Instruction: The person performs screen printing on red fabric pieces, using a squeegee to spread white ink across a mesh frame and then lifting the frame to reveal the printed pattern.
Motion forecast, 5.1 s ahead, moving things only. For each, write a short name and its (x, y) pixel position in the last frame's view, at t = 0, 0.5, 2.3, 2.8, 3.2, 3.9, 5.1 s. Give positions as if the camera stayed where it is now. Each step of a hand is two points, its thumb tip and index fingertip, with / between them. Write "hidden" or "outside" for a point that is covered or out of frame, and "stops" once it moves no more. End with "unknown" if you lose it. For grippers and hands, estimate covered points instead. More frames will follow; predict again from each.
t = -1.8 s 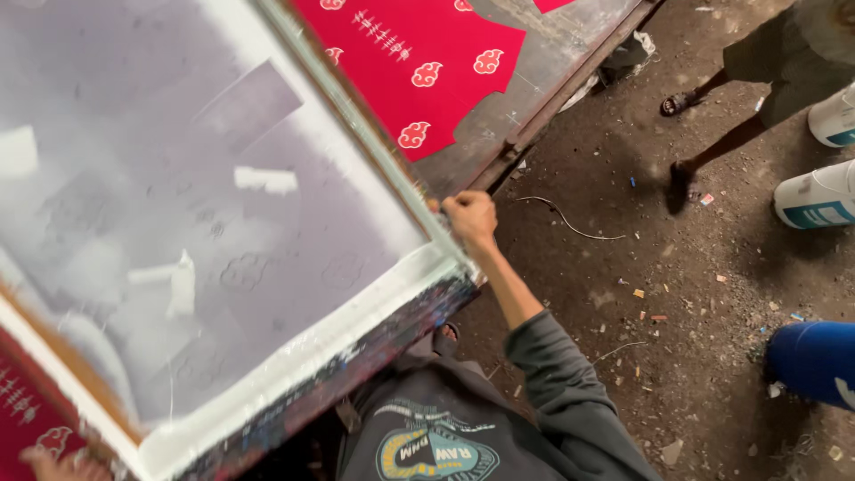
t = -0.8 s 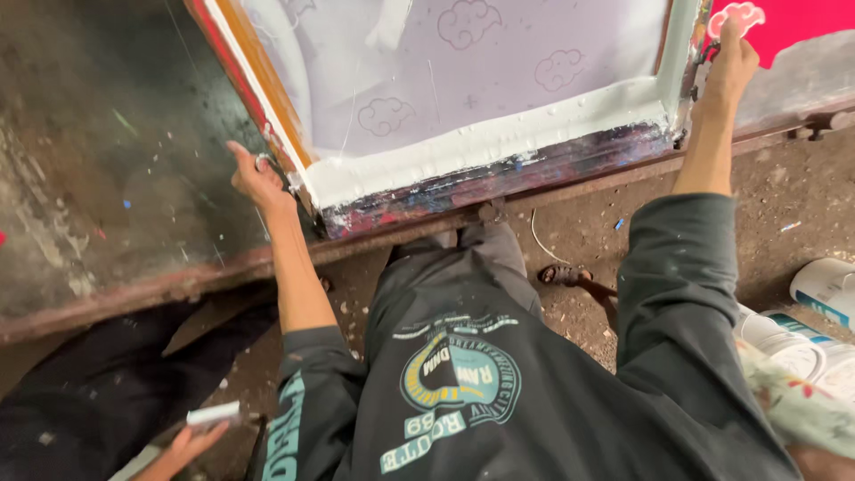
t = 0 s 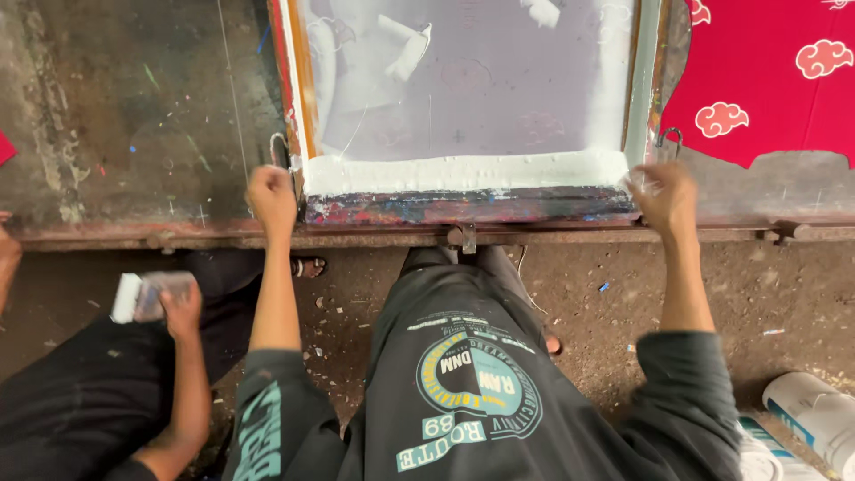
long paint-stained squeegee: (465, 208) (470, 197) outside outside outside outside (464, 181)
left hand: (282, 174)/(281, 176) (330, 215)/(324, 192) outside unknown
right hand: (628, 182)/(644, 169) (612, 206)/(604, 185) outside outside outside outside (622, 170)/(610, 155)

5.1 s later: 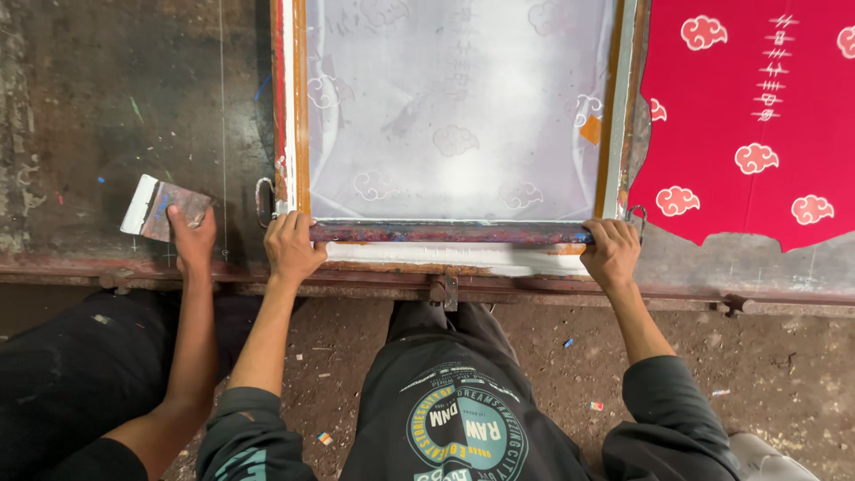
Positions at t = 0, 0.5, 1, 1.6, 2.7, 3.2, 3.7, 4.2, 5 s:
long paint-stained squeegee: (452, 234) (454, 243) (458, 271) (466, 271) (454, 270) stops
left hand: (315, 237)/(310, 224) (156, 149)/(173, 125) (332, 57)/(337, 55) (501, 139)/(504, 139) (409, 170)/(414, 154) (330, 282)/(322, 261) (332, 274)/(319, 263) (330, 286)/(316, 272) (335, 281)/(322, 261)
right hand: (598, 236)/(588, 221) (608, 251)/(599, 237) (589, 282)/(587, 258) (579, 297)/(585, 266) (585, 295)/(581, 266) (586, 295)/(583, 266) (581, 295)/(583, 267) stops

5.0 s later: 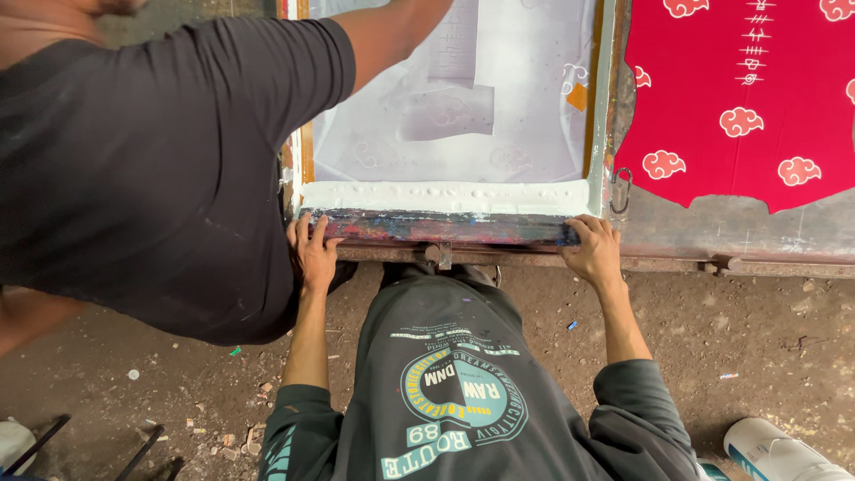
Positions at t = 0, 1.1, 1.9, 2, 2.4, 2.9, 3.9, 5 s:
wooden mesh printing screen: (452, 94) (447, 93) (446, 59) (450, 54) (450, 46) (445, 55) (471, 34) (454, 75)
long paint-stained squeegee: (448, 230) (452, 231) (446, 230) (446, 231) (446, 231) (453, 244) (445, 231) (436, 214)
left hand: (338, 239)/(325, 219) (286, 161)/(262, 159) (265, 141)/(266, 154) (267, 141)/(268, 156) (255, 139)/(262, 159) (232, 145)/(252, 167) (260, 142)/(276, 163) (315, 219)/(306, 198)
right hand: (563, 251)/(569, 222) (621, 174)/(635, 172) (623, 152)/(626, 173) (623, 153)/(625, 173) (623, 162)/(622, 173) (641, 171)/(637, 180) (591, 152)/(610, 167) (570, 221)/(569, 205)

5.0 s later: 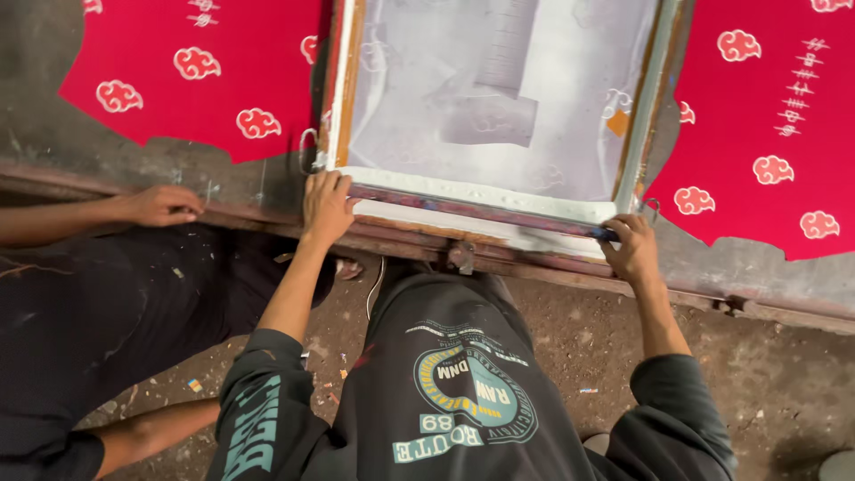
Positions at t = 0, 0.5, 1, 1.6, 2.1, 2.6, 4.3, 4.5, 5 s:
long paint-stained squeegee: (474, 214) (478, 213) (509, 32) outside outside outside outside outside (481, 164)
left hand: (354, 201)/(349, 179) (365, 200)/(354, 189) (391, 9)/outside outside outside outside outside outside (358, 143)/(354, 132)
right hand: (604, 240)/(605, 223) (607, 233)/(604, 225) (649, 62)/(646, 57) outside outside outside outside outside (612, 192)/(611, 176)

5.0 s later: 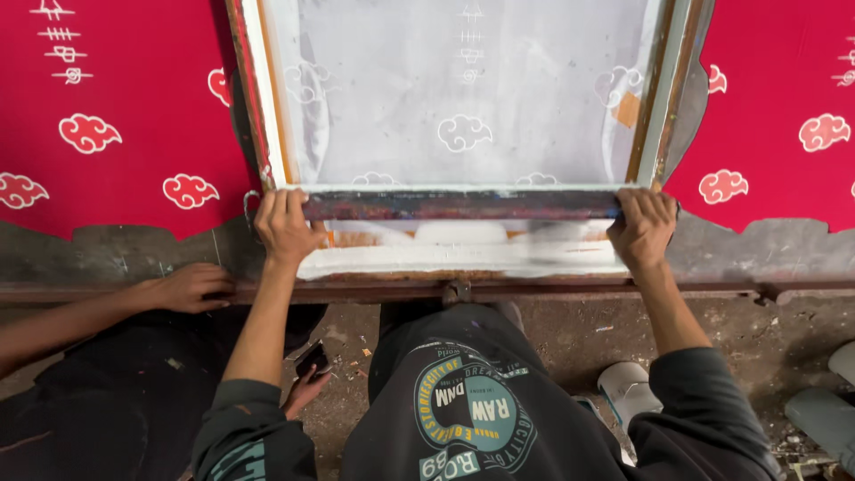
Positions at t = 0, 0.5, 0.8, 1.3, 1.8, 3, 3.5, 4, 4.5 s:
wooden mesh printing screen: (465, 94) (465, 94) (465, 94) (465, 94) (445, 30) (496, 31) (484, 32) (486, 11) (486, 11)
long paint-stained squeegee: (462, 204) (460, 239) (458, 276) (459, 285) (466, 280) (479, 280) (476, 293) (478, 276) (481, 255)
left hand: (310, 207)/(301, 197) (311, 250)/(302, 237) (320, 278)/(310, 268) (315, 270)/(285, 251) (244, 178)/(259, 199) (244, 180)/(266, 206) (267, 206)/(261, 211) (333, 285)/(328, 263) (349, 265)/(328, 256)
right hand: (625, 210)/(622, 193) (622, 246)/(615, 236) (597, 275)/(608, 266) (607, 272)/(640, 248) (687, 181)/(677, 199) (709, 197)/(704, 209) (665, 238)/(690, 231) (623, 285)/(621, 261) (629, 262)/(632, 251)

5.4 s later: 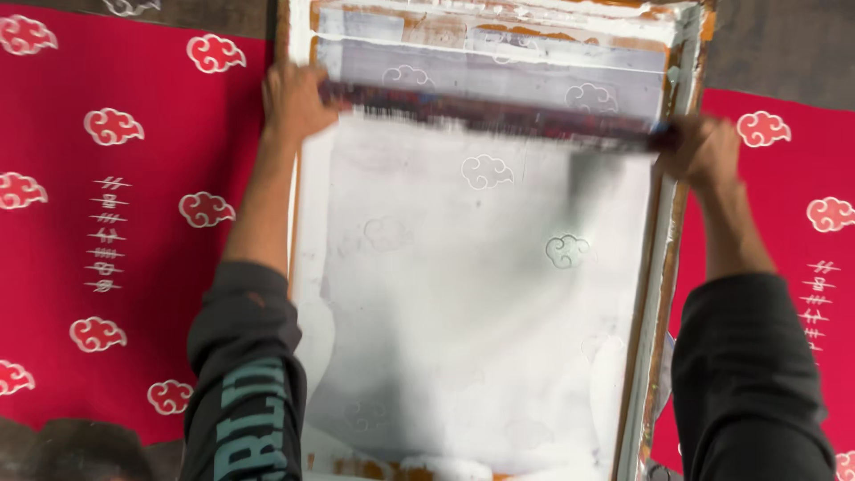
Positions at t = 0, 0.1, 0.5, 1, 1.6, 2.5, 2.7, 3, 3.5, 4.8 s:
long paint-stained squeegee: (494, 115) (503, 83) (481, 169) (508, 31) (470, 355) (506, 55) (505, 69) (487, 177) (461, 398) outside
left hand: (348, 108)/(321, 83) (352, 79)/(327, 57) (322, 153)/(309, 144) (354, 27)/(330, 2) (314, 337)/(300, 335) unknown
right hand: (660, 135)/(667, 136) (668, 113)/(677, 114) (662, 200)/(661, 187) (695, 58)/(694, 48) (640, 375)/(631, 359) (686, 90)/(687, 90) (683, 107)/(679, 105) (664, 199)/(661, 193) (630, 424)/(621, 411) outside

